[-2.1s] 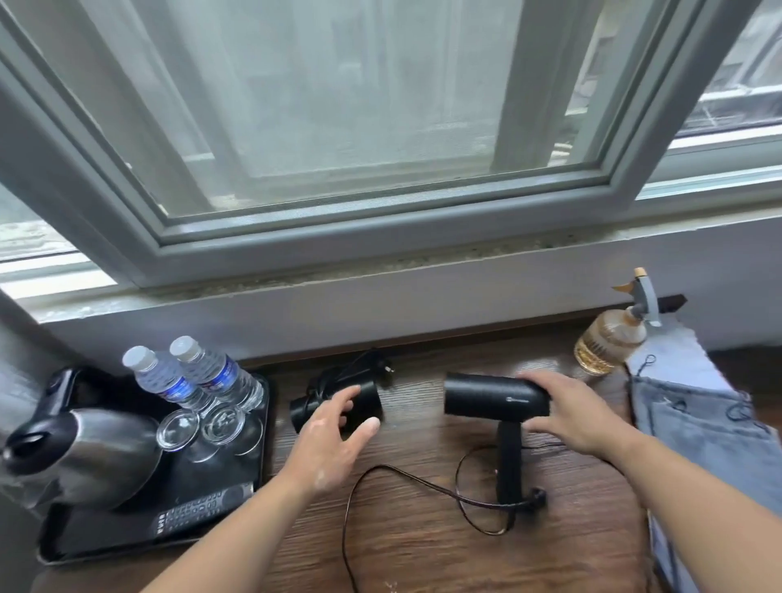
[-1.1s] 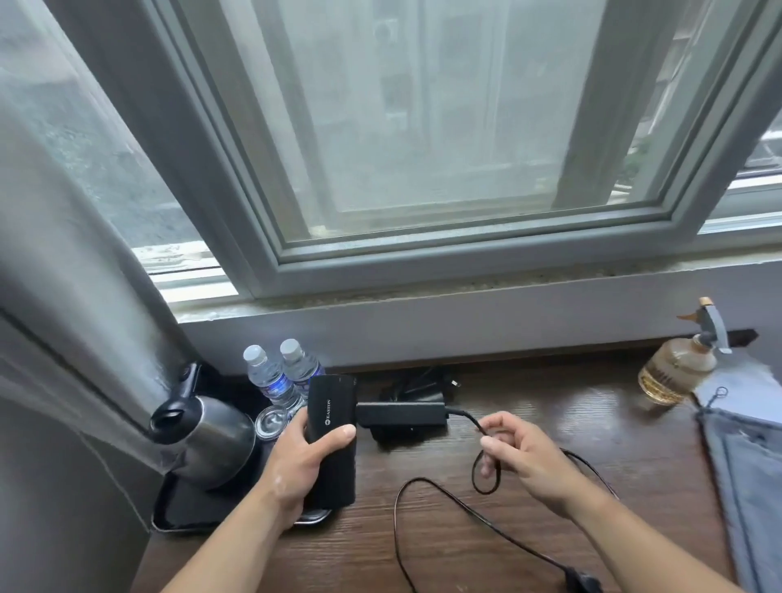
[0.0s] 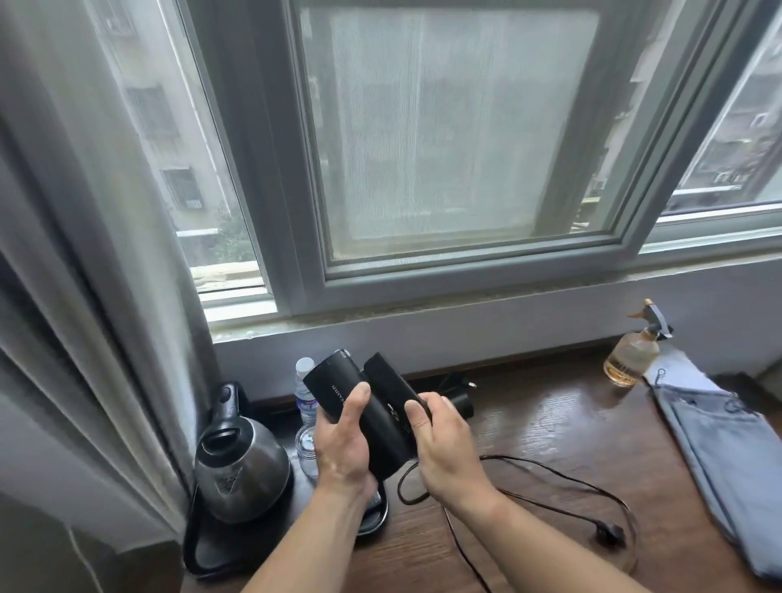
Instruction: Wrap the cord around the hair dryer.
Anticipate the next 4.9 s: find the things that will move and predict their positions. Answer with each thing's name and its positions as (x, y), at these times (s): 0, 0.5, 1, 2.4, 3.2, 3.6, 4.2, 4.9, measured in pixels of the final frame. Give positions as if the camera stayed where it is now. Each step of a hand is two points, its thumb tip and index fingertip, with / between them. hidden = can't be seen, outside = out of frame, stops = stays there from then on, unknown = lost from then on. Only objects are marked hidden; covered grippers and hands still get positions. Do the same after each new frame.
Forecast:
black folding hair dryer with cord: (373, 412) (420, 433) (393, 395) (408, 442) (429, 408) (459, 468) (423, 509) (388, 377)
left hand: (370, 387)/(365, 376) (393, 447)/(385, 410) (395, 424)/(375, 397) (457, 469)/(421, 428) (403, 396)/(396, 406) (441, 480)/(433, 444) (407, 521)/(388, 487) (347, 379)/(361, 389)
right hand: (413, 397)/(408, 412) (455, 392)/(453, 401) (494, 411)/(487, 402) (416, 434)/(406, 422) (457, 469)/(463, 484) (479, 429)/(482, 430) (476, 378)/(491, 375) (443, 419)/(432, 413)

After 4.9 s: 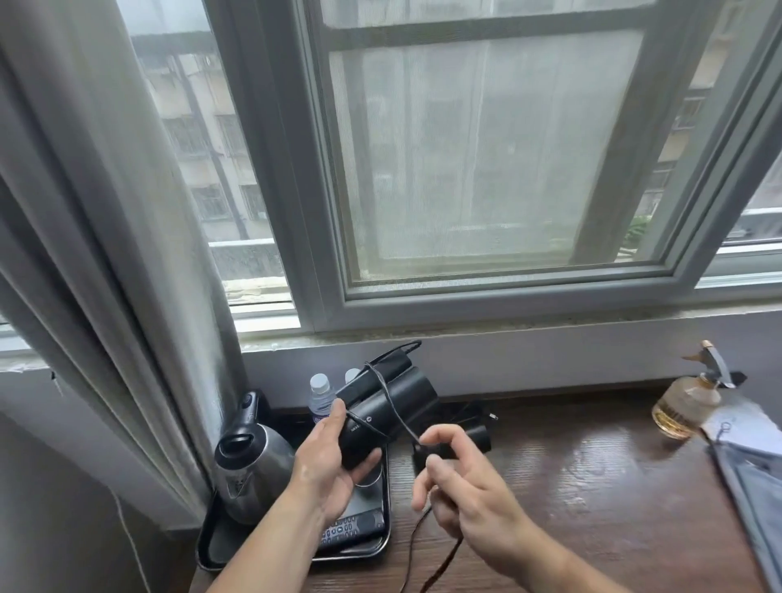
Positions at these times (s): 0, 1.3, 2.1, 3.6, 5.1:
black folding hair dryer with cord: (382, 405) (410, 483) (383, 403) (384, 409) (396, 456)
left hand: (344, 402)/(361, 413) (396, 461)/(379, 455) (355, 404)/(373, 414) (358, 406)/(359, 421) (390, 446)/(359, 441)
right hand: (426, 455)/(419, 447) (462, 417)/(478, 429) (424, 498)/(408, 529) (416, 454)/(394, 433) (460, 401)/(459, 422)

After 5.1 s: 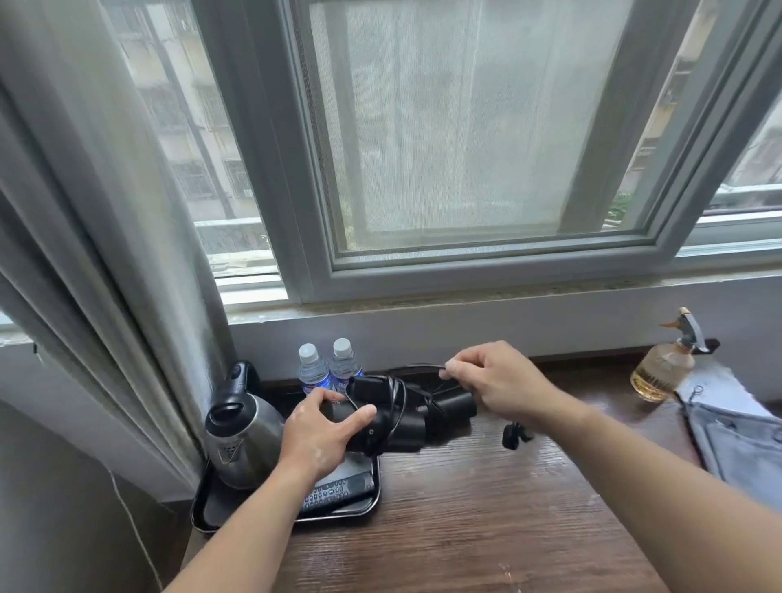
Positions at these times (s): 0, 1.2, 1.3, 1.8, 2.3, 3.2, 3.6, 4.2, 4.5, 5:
black folding hair dryer with cord: (384, 417) (405, 437) (404, 433) (419, 418) (430, 412) (444, 416) (432, 420) (433, 452) (469, 455) (458, 463)
left hand: (378, 408)/(347, 405) (374, 421)/(370, 401) (375, 419)/(367, 400) (397, 418)/(379, 404) (420, 421)/(391, 402) (438, 426)/(403, 413) (423, 426)/(389, 416) (421, 453)/(397, 438) (459, 463)/(427, 443) (436, 474)/(418, 464)
right hand: (445, 363)/(444, 383) (467, 416)/(467, 409) (463, 402)/(463, 396) (471, 392)/(478, 374) (473, 385)/(494, 377) (482, 391)/(503, 384) (468, 395)/(487, 390) (475, 459)/(491, 433) (516, 466)/(515, 434) (499, 457)/(493, 430)

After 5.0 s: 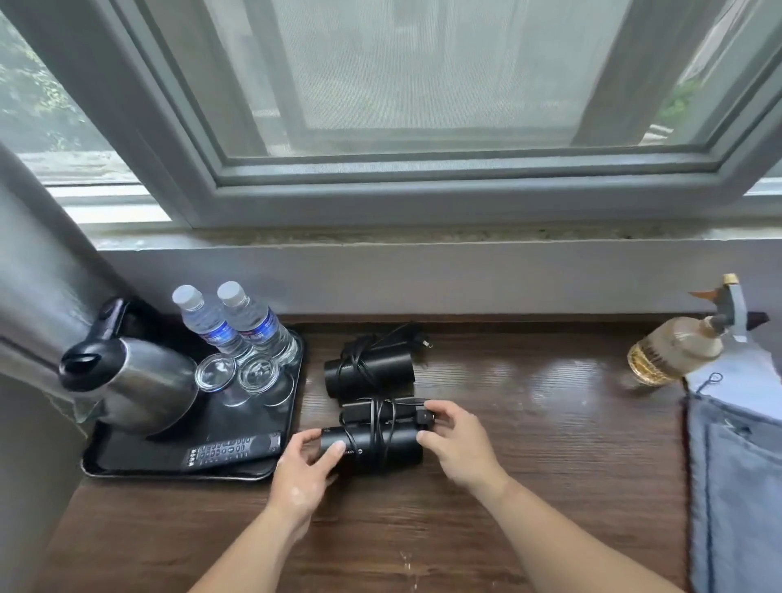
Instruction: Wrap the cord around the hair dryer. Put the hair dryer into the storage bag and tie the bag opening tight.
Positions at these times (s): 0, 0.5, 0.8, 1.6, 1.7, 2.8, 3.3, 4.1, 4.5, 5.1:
black folding hair dryer with cord: (376, 438) (364, 433) (364, 433) (357, 435) (357, 435) (357, 435) (357, 435) (357, 435) (368, 430) (374, 458)
gray drawstring storage bag: (739, 495) (739, 495) (739, 495) (739, 495) (739, 495) (766, 585) (655, 496) (606, 494) stops
left hand: (342, 451)/(327, 435) (340, 442)/(312, 426) (338, 455)/(314, 424) (458, 481)/(449, 438) (520, 503)/(510, 461) (746, 459)/(740, 451) (589, 510)/(580, 502) (362, 484)/(328, 458) (369, 478)/(347, 386) (397, 517)/(351, 414)
right hand: (419, 443)/(421, 409) (415, 439)/(435, 396) (436, 437)/(446, 400) outside outside outside (733, 450)/(712, 431) (529, 501)/(541, 485) (478, 510)/(513, 504) (505, 522)/(514, 510)

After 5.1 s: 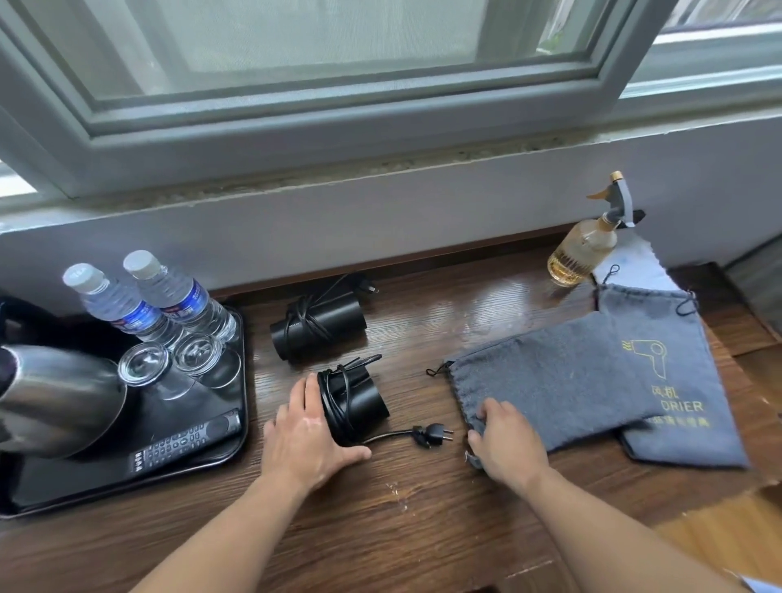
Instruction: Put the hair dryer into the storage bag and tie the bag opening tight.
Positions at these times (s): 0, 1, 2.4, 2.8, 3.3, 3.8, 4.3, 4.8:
black folding hair dryer with cord: (342, 406) (340, 398) (402, 384) (421, 415) (434, 437) (439, 402) (458, 432) (462, 429)
left hand: (376, 449)/(310, 370) (383, 423)/(311, 370) (444, 413)/(374, 363) (453, 453)/(394, 371) (446, 479)/(421, 386) (468, 438)/(415, 364) (482, 472)/(441, 387) (489, 465)/(439, 382)
right hand: (473, 428)/(479, 416) (474, 428)/(477, 421) (501, 412)/(504, 420) (500, 404)/(506, 412) (506, 401)/(505, 407) (503, 446)/(495, 427) (503, 384)/(506, 403) (489, 401)/(489, 404)

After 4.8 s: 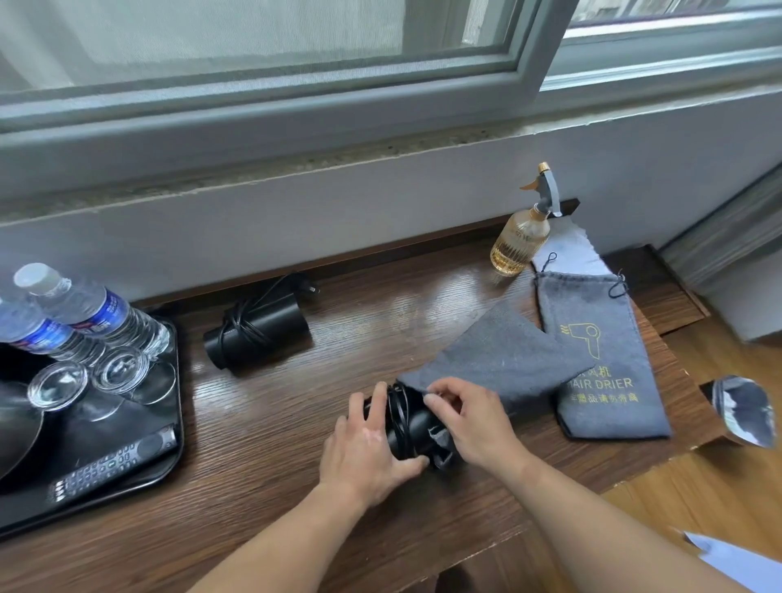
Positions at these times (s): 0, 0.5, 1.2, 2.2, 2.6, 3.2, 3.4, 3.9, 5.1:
black folding hair dryer with cord: (406, 424) (412, 430) (390, 419) (401, 416) (406, 418) hidden hidden hidden hidden
gray drawstring storage bag: (495, 367) (502, 382) (456, 355) (431, 338) (424, 339) (410, 331) (393, 329) (388, 336) (380, 332)
left hand: (429, 458)/(380, 380) (433, 445)/(381, 376) (387, 417)/(361, 363) (361, 378)/(369, 382) (355, 380)/(363, 383) (356, 390)/(362, 388) (361, 398)/(366, 394) (355, 407)/(364, 395) (356, 408)/(352, 401)
right hand: (428, 396)/(427, 398) (402, 403)/(398, 397) (422, 433)/(427, 424) (405, 462)/(425, 408) (407, 443)/(429, 420) (444, 410)/(454, 403) (452, 405)/(453, 391) (430, 427)/(440, 396) (407, 411)/(424, 386)

